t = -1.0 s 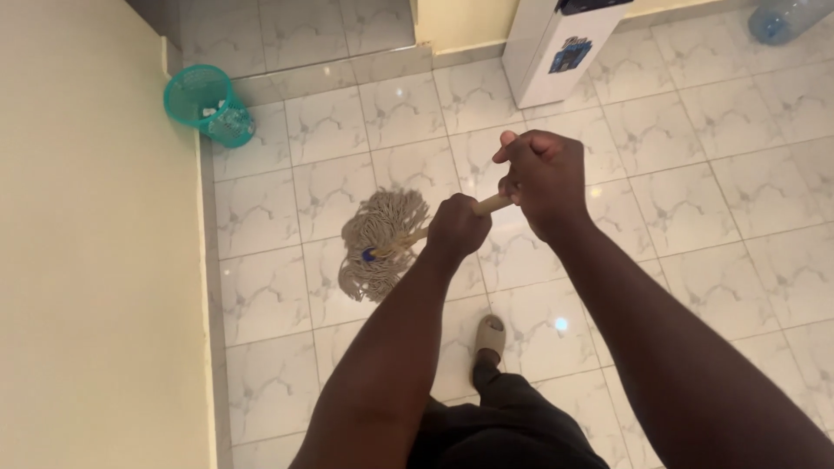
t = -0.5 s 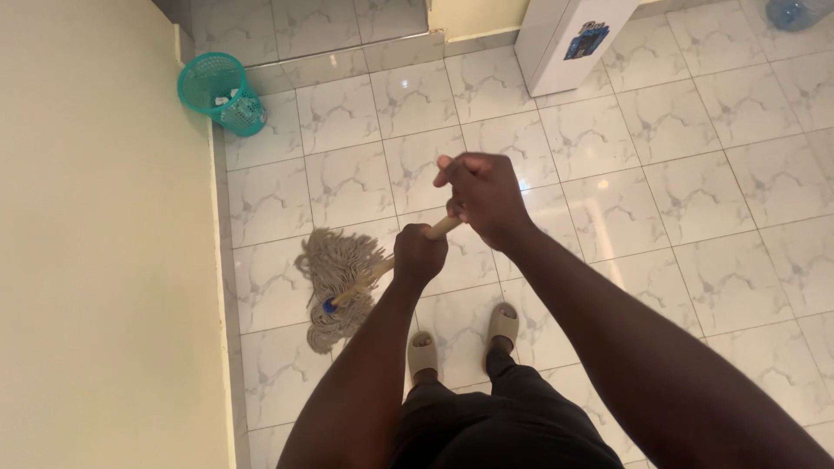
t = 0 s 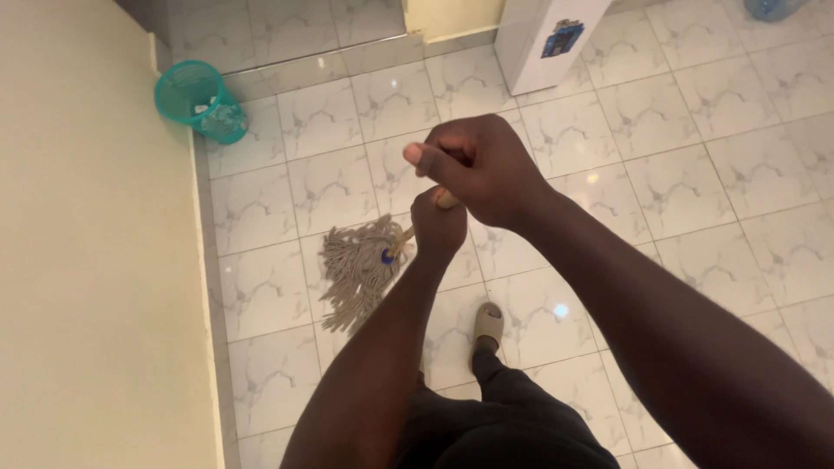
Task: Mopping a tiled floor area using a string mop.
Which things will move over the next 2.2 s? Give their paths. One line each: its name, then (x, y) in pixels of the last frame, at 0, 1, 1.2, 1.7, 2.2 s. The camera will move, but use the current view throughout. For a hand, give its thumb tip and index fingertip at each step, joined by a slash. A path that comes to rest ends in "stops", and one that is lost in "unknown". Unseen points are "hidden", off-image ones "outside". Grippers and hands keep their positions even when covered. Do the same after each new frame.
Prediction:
string mop with wooden handle: (383, 257) (552, 203) (531, 212) (450, 269) (363, 313)
left hand: (458, 192)/(457, 209) (634, 159)/(619, 176) (610, 172)/(597, 186) (556, 210)/(545, 215) (469, 247)/(462, 249)
right hand: (412, 154)/(435, 185) (722, 40)/(690, 93) (715, 42)/(678, 95) (631, 103)/(605, 148) (500, 159)/(488, 195)

